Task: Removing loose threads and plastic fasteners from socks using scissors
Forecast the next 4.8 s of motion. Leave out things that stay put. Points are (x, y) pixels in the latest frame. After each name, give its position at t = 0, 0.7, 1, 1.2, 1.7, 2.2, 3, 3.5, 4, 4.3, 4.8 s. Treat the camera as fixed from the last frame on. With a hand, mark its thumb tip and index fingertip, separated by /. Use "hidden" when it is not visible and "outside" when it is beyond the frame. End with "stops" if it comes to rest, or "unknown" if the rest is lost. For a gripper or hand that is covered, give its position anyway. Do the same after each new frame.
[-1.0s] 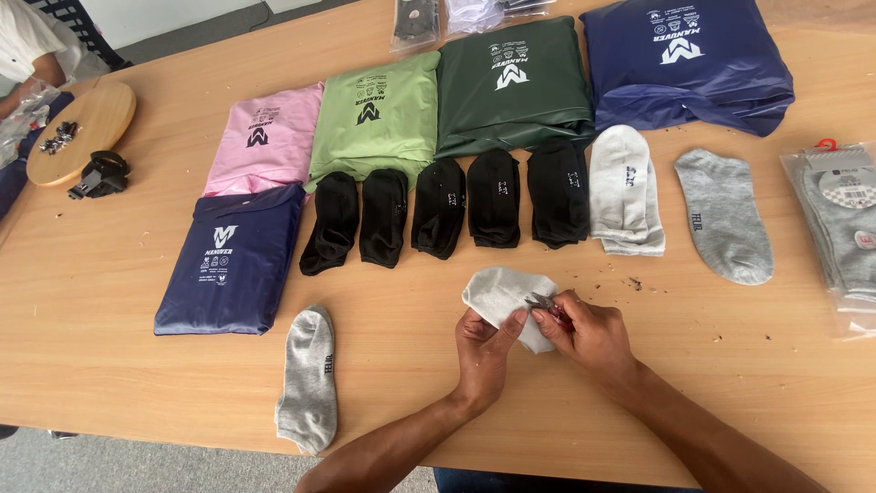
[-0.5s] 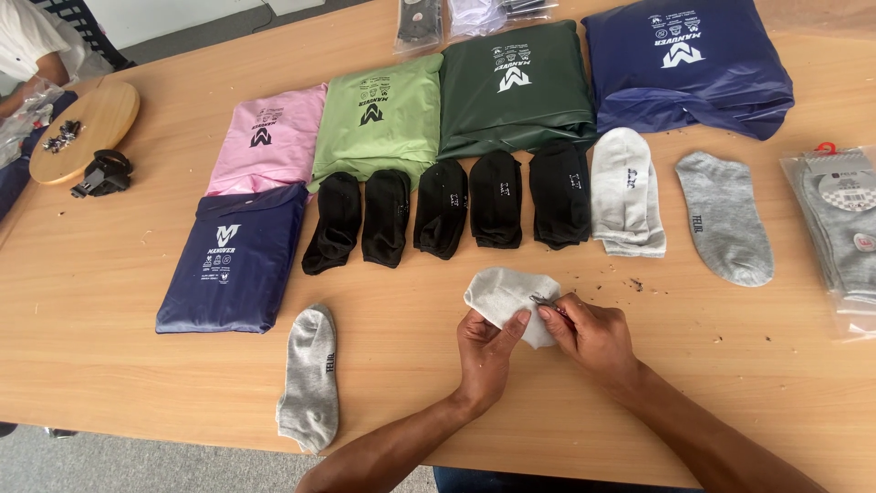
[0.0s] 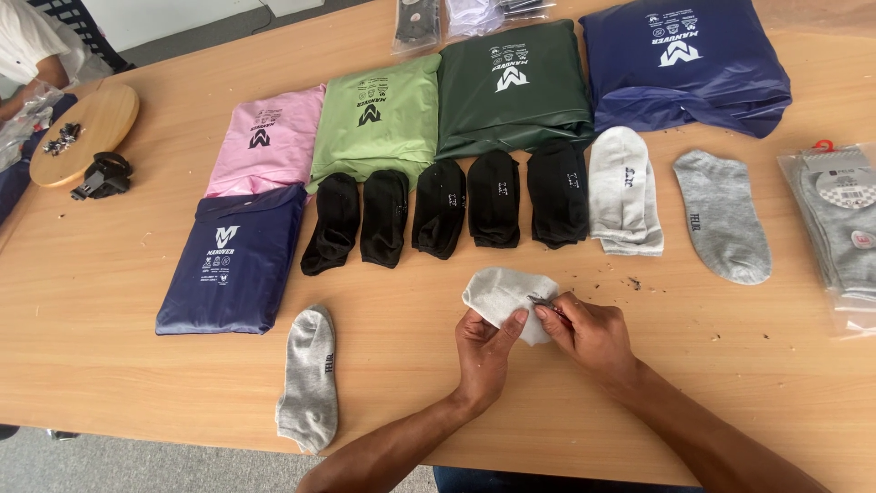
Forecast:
left hand: (523, 313)/(518, 315) (519, 312)/(517, 304) (492, 297)/(498, 289) (499, 301)/(502, 290) (497, 301)/(501, 293) (499, 301)/(505, 291) (508, 306)/(514, 295) stops

